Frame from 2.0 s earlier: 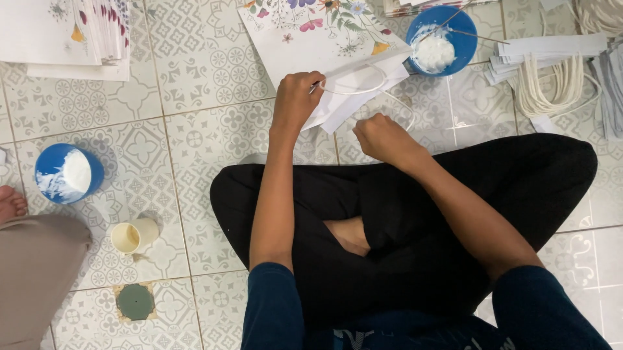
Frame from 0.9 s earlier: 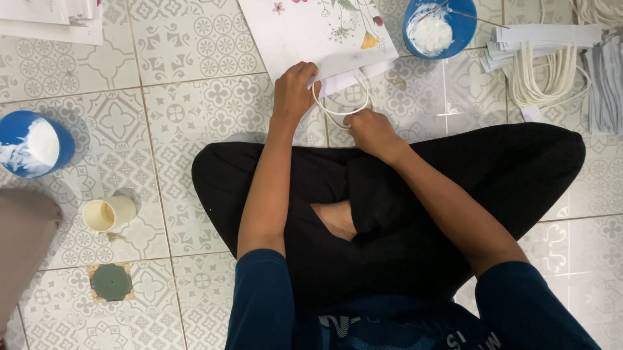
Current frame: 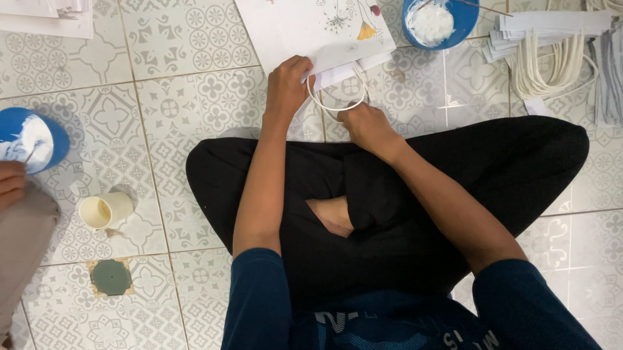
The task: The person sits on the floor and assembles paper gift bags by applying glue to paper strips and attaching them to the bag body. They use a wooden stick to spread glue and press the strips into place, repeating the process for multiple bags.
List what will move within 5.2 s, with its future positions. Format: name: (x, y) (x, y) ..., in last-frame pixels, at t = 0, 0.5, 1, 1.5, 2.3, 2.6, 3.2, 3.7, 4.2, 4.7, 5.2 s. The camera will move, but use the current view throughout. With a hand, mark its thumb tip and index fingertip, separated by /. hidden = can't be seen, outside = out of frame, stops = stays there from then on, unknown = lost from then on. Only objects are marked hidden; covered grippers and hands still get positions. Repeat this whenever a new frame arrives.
floral paper gift bag: (316, 26) (317, 33) (316, 33) (314, 33) (313, 33) (313, 29) (308, 24) (308, 22) (309, 20) stops
white cord handle with paper strip: (340, 93) (340, 95) (339, 95) (342, 110) (342, 113) (342, 112) (334, 108) stops
left hand: (309, 77)/(309, 69) (309, 77)/(308, 70) (308, 78)/(308, 71) (317, 95)/(320, 76) (324, 122)/(322, 111) (323, 120)/(321, 112) (327, 114)/(332, 87) (319, 83)/(305, 95) (311, 88)/(307, 100) (312, 89)/(309, 101) (305, 86)/(301, 98)
right hand: (349, 123)/(345, 122) (350, 124)/(344, 122) (349, 126)/(344, 125) (372, 144)/(362, 126) (368, 95)/(366, 86) (365, 101)/(362, 80) (349, 123)/(349, 123) (350, 90)/(357, 86) (352, 81)/(358, 78) stops

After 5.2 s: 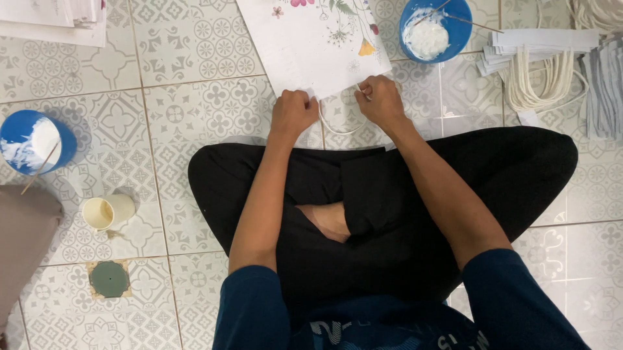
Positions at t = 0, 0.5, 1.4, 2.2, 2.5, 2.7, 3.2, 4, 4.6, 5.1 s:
floral paper gift bag: (315, 34) (313, 32) (313, 28) (311, 30) (311, 28) (311, 27) (307, 28) (303, 31) stops
white cord handle with paper strip: (340, 122) (332, 131) stops
left hand: (311, 100)/(307, 112) (309, 94)/(309, 92) (311, 94)/(305, 93) (308, 95)/(302, 94) (310, 96)/(302, 94) (315, 97)/(304, 95) (315, 96)/(307, 95) (331, 103)/(341, 81) (334, 102)/(342, 82) (341, 107)/(343, 83)
right hand: (359, 94)/(363, 89) (324, 101)/(314, 85) (320, 107)/(314, 83) (315, 109)/(310, 88) (331, 104)/(330, 83) (326, 108)/(321, 88) (357, 90)/(360, 71) (347, 103)/(348, 82) (347, 99)/(348, 83) (347, 94)/(348, 76)

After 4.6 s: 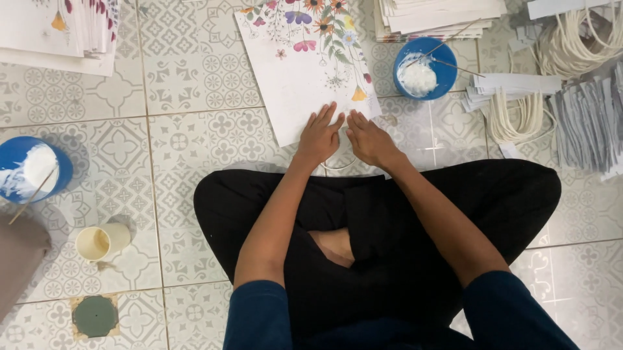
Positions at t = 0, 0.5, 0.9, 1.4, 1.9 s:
left hand: (335, 132)/(343, 114) (342, 137)/(344, 115) (309, 146)/(301, 131) (307, 147)/(300, 125) (303, 147)/(300, 121)
right hand: (348, 130)/(349, 115) (348, 125)/(349, 108) (347, 122)/(349, 104) (311, 142)/(307, 122) (347, 129)/(346, 118)

